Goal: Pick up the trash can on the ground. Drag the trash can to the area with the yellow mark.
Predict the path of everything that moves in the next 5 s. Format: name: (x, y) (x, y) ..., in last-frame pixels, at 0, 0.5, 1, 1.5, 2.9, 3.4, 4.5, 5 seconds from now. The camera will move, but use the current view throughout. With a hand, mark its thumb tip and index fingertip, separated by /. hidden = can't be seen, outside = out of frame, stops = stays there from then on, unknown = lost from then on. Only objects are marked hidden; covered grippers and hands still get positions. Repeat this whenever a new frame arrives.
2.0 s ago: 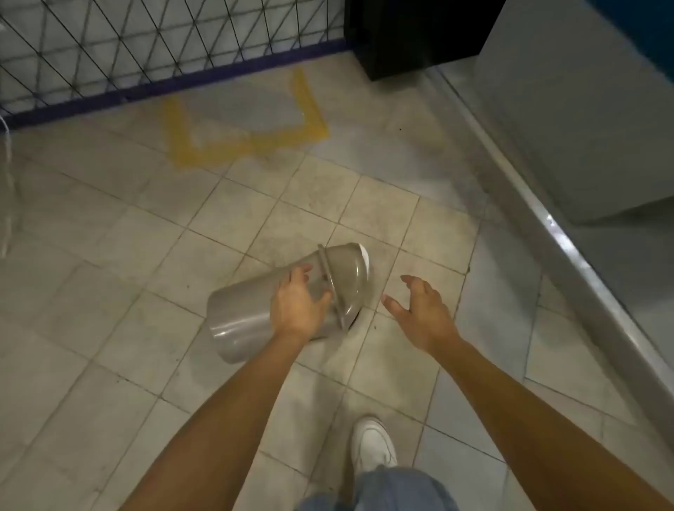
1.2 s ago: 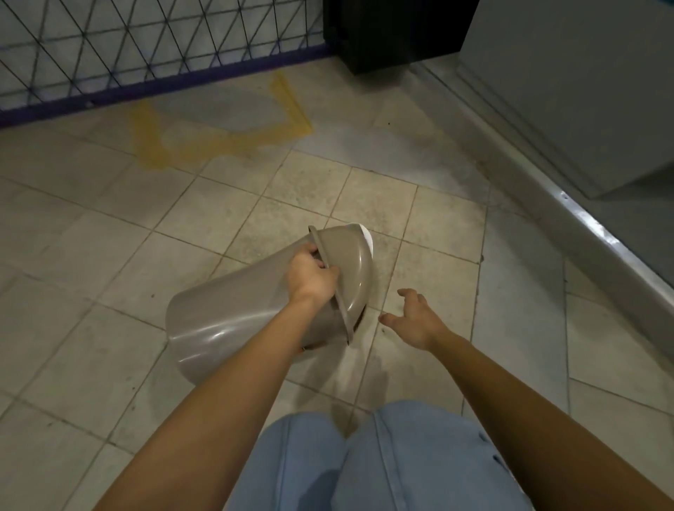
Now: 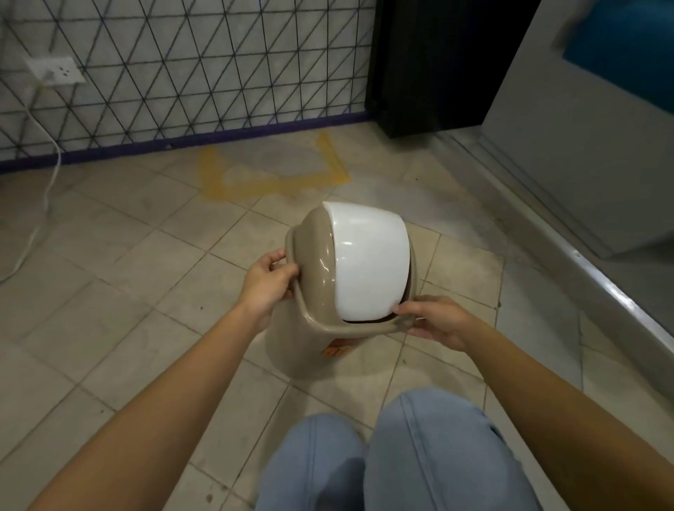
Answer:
beige trash can with white swing lid: (342, 284) (327, 292) (321, 294) (321, 295) (299, 251) (300, 231) (297, 194) (291, 189)
left hand: (296, 270)/(289, 252) (268, 290)/(268, 273) (258, 299)/(257, 278) (301, 343)/(258, 280) (280, 291)/(244, 245) (279, 269)/(247, 226) (281, 229)/(250, 201) (276, 218)/(241, 199)
right hand: (390, 309)/(395, 306) (368, 318)/(385, 297) (359, 321)/(381, 295) (356, 343)/(378, 258) (332, 286)/(349, 213) (331, 262)/(347, 194) (324, 221)/(337, 162) (316, 213)/(333, 182)

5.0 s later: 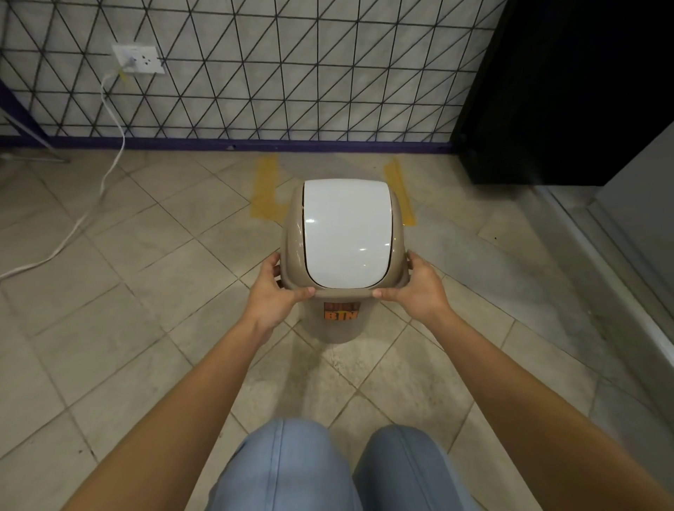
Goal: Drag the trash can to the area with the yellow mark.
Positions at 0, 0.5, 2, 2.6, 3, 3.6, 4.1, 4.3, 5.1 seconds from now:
beige trash can with white swing lid: (343, 255) (334, 234) (333, 162) (335, 147) (337, 149) (331, 140) (333, 131) (334, 128) (338, 106)
left hand: (317, 290)/(281, 250) (306, 266)/(273, 231) (308, 189)/(291, 152) (313, 168)/(296, 134) (316, 172)/(298, 135) (312, 163)/(294, 127) (315, 149)/(294, 125) (315, 144)/(292, 125) (320, 121)/(299, 106)
right hand: (369, 294)/(399, 252) (357, 269)/(385, 231) (353, 187)/(377, 154) (357, 173)/(378, 141) (359, 176)/(379, 143) (353, 166)/(372, 132) (353, 151)/(372, 125) (353, 146)/(371, 117) (355, 124)/(374, 100)

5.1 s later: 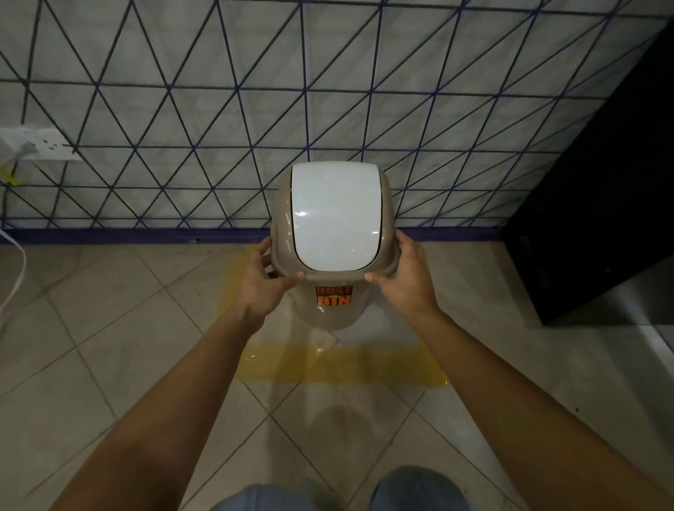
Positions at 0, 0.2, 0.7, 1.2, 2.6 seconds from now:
beige trash can with white swing lid: (335, 241) (336, 230) (337, 211) stops
left hand: (303, 274)/(271, 236) (306, 261)/(275, 226) (308, 238)/(277, 206) (308, 237)/(277, 205) (309, 236)/(287, 202)
right hand: (363, 274)/(395, 228) (363, 260)/(392, 226) (364, 237)/(387, 213) (364, 238)/(383, 214) (357, 238)/(384, 205)

